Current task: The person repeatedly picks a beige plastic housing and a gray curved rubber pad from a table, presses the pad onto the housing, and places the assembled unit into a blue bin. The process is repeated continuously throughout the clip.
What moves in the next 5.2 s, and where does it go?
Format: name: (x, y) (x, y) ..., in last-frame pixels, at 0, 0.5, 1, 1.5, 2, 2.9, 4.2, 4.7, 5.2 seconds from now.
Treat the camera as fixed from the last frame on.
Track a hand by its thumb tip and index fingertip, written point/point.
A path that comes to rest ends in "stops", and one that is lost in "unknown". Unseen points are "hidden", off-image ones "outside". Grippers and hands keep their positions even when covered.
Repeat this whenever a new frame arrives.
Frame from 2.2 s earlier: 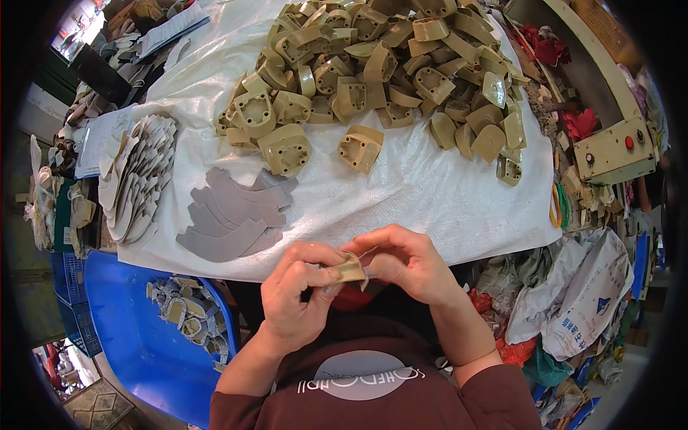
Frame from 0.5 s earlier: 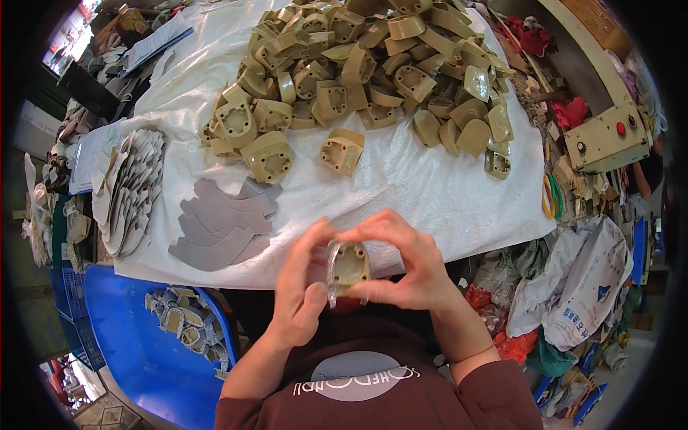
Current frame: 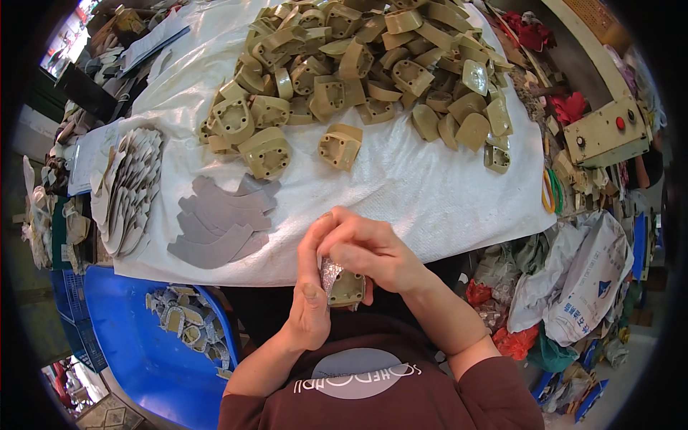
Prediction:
beige plastic housing: (344, 284) (326, 268) (327, 255) (342, 269) (347, 268) (194, 299) hidden hidden hidden
gray curved rubber pad: (329, 274) (318, 247) (318, 251) (344, 253) (346, 246) (193, 285) hidden hidden hidden
gray curved rubber pad: hidden hidden hidden hidden hidden hidden (324, 208) (330, 189) (395, 146)
gray curved rubber pad: hidden hidden hidden hidden hidden hidden (303, 239) (339, 230) (257, 235)
left hand: (308, 285)/(329, 217) (305, 259)/(292, 212) (340, 263)/(293, 205) (337, 280)/(334, 241) (356, 276)/(332, 251) (212, 297)/(179, 288) (219, 250)/(218, 225) (320, 269)/(320, 232) (227, 242)/(241, 216)
right hand: (337, 267)/(327, 252) (342, 277)/(318, 232) (334, 269)/(343, 214) (356, 238)/(346, 240) (360, 240)/(346, 240) (274, 256)/(263, 242) (356, 223)/(366, 210) (365, 210)/(372, 199) (423, 182)/(427, 171)

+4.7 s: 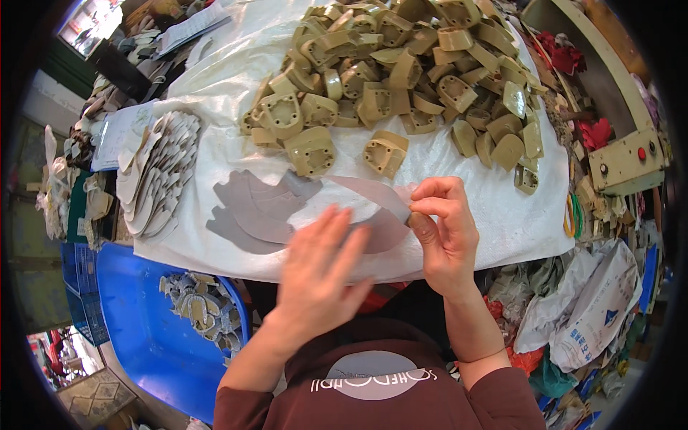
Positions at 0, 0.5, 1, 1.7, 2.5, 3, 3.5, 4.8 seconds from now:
beige plastic housing: (390, 145) (390, 145) (390, 145) (408, 204) (451, 183) (440, 209) (386, 279) (381, 245)
gray curved rubber pad: (374, 193) (440, 159) (330, 249) (383, 203) (351, 169) (343, 186) (345, 252) (361, 249)
gray curved rubber pad: (378, 234) (296, 232) (258, 231) hidden hidden hidden hidden hidden
left hand: (351, 271)/(358, 235) (261, 236)/(279, 212) (320, 252)/(345, 231) (392, 199)/(409, 159) (364, 166)/(383, 152) (344, 186)/(370, 169) (339, 260)/(367, 241) (355, 263)/(364, 242)
right hand: (405, 217)/(414, 207) (464, 196)/(467, 186) (376, 250)/(372, 238) (411, 183)/(404, 178) (457, 187)/(456, 163) (436, 220)/(441, 194) (384, 271)/(402, 263) (395, 258)/(384, 238)

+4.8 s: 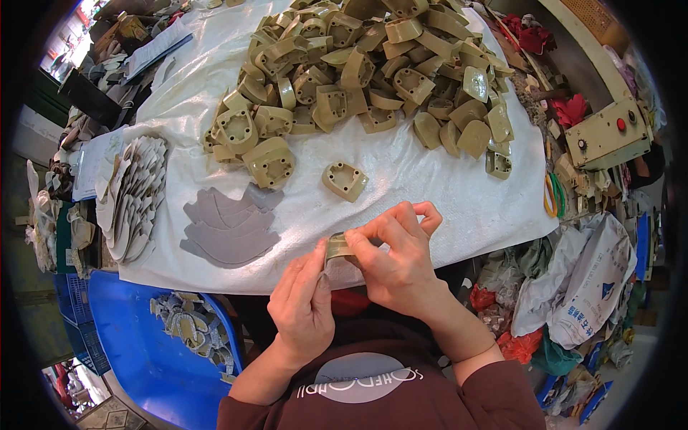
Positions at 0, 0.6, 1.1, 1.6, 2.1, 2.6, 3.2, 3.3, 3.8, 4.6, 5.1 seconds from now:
beige plastic housing: (343, 248) (346, 275) (310, 264) (347, 271) (341, 272) (338, 267) (348, 271) (355, 269) (357, 271) (339, 278) (329, 264)
gray curved rubber pad: (326, 254) (330, 237) (334, 222) (363, 260) (362, 267) (351, 258) (363, 276) (366, 279) (336, 272) (331, 264) (317, 241)
left hand: (322, 268)/(327, 247) (347, 270)/(335, 271) (313, 279)/(306, 281) (346, 292)/(345, 293) (337, 283)/(330, 288) (338, 275)/(330, 268) (355, 273)/(344, 269) (354, 277)/(343, 273) (337, 298)/(336, 241) (321, 273)/(312, 220) (279, 264)/(301, 211)
right hand: (363, 259)/(345, 241) (352, 290)/(340, 268) (357, 277)/(360, 254) (388, 256)/(362, 257) (370, 268)/(351, 250) (361, 260)/(351, 232) (353, 283)/(357, 258) (369, 288)/(365, 259) (354, 293)/(359, 227) (346, 270)/(322, 256) (363, 260)/(333, 225)

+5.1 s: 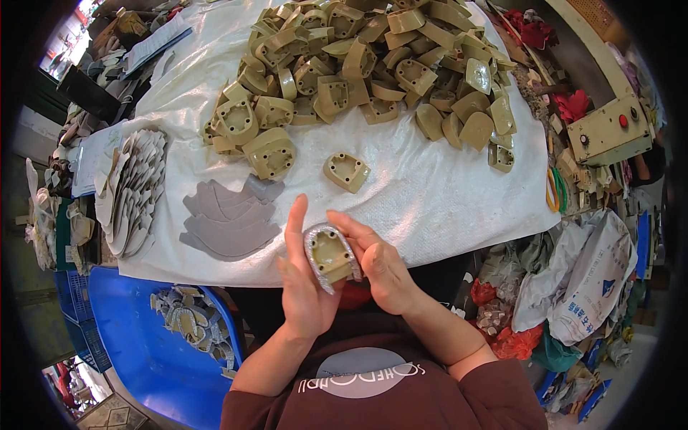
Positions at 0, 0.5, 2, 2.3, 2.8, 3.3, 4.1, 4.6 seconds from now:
beige plastic housing: (331, 256) (345, 254) (328, 258) (191, 305) hidden hidden hidden hidden
gray curved rubber pad: (318, 232) (340, 232) (334, 234) (191, 293) hidden hidden hidden hidden
gray curved rubber pad: hidden hidden hidden hidden (233, 218) (278, 165) (299, 150) (284, 226)
left hand: (280, 256)/(302, 202) (358, 275)/(337, 229) (342, 262)/(305, 247) (205, 305)/(178, 298) (228, 282)/(219, 265) (255, 269)/(254, 245) (252, 275)/(244, 241) (276, 237)/(286, 204)
right hand: (366, 252)/(335, 217) (360, 255)/(351, 228) (328, 263)/(325, 225) (278, 246)/(264, 230) (259, 234)/(254, 233) (307, 201)/(309, 188) (329, 196)/(329, 178) (368, 185)/(347, 166)

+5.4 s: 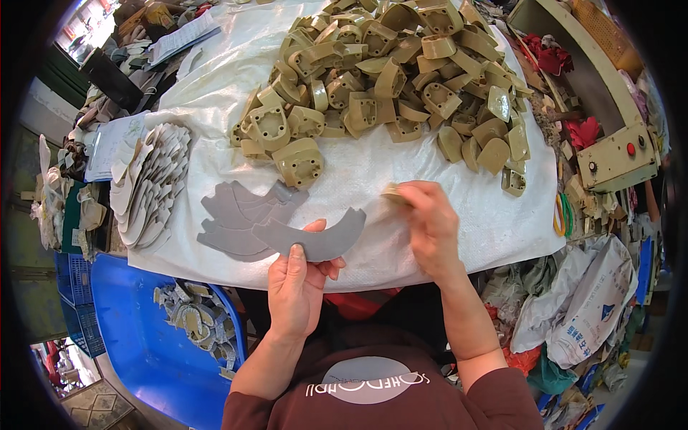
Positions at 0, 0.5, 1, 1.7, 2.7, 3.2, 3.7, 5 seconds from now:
beige plastic housing: (397, 195) (369, 276) (362, 268) (360, 254) (323, 266) (360, 275) (363, 284) (365, 268)
gray curved rubber pad: (312, 243) (330, 255) (329, 257) (342, 258) (333, 225) (375, 266) (383, 279) (380, 278)
left hand: (293, 246)/(321, 223) (323, 265)/(349, 240) (325, 266)/(343, 244) (343, 272)/(346, 253) (327, 283)/(318, 283) (352, 295)/(358, 291) (364, 293)/(348, 296) (364, 286)/(357, 284)
right hand: (399, 214)/(401, 192) (369, 271)/(381, 262) (364, 271)/(368, 259) (380, 264)/(363, 246) (367, 292)/(371, 261) (398, 265)/(373, 261) (379, 280)/(365, 249) (376, 279)/(369, 241)

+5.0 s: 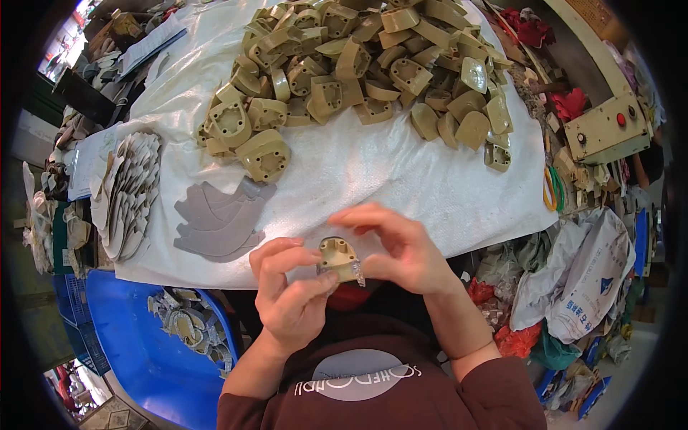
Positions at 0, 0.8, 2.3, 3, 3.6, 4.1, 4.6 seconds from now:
beige plastic housing: (340, 260) (346, 290) (335, 273) (332, 260) (186, 323) hidden hidden
gray curved rubber pad: (358, 269) (330, 280) (328, 290) (337, 235) (185, 310) hidden hidden
gray curved rubber pad: hidden hidden hidden hidden (218, 241) (230, 233) (266, 216)
left hand: (343, 278)/(333, 277) (314, 285)/(329, 222) (336, 283)/(329, 244) (345, 260)/(318, 250) (198, 321)/(172, 314) (218, 241)/(217, 222) (239, 255)/(239, 232)
right hand: (352, 270)/(343, 231) (332, 267)/(328, 261) (344, 248)/(338, 248) (348, 241)/(333, 230) (269, 236)/(251, 226) (256, 235)/(253, 237) (325, 235)/(312, 225)

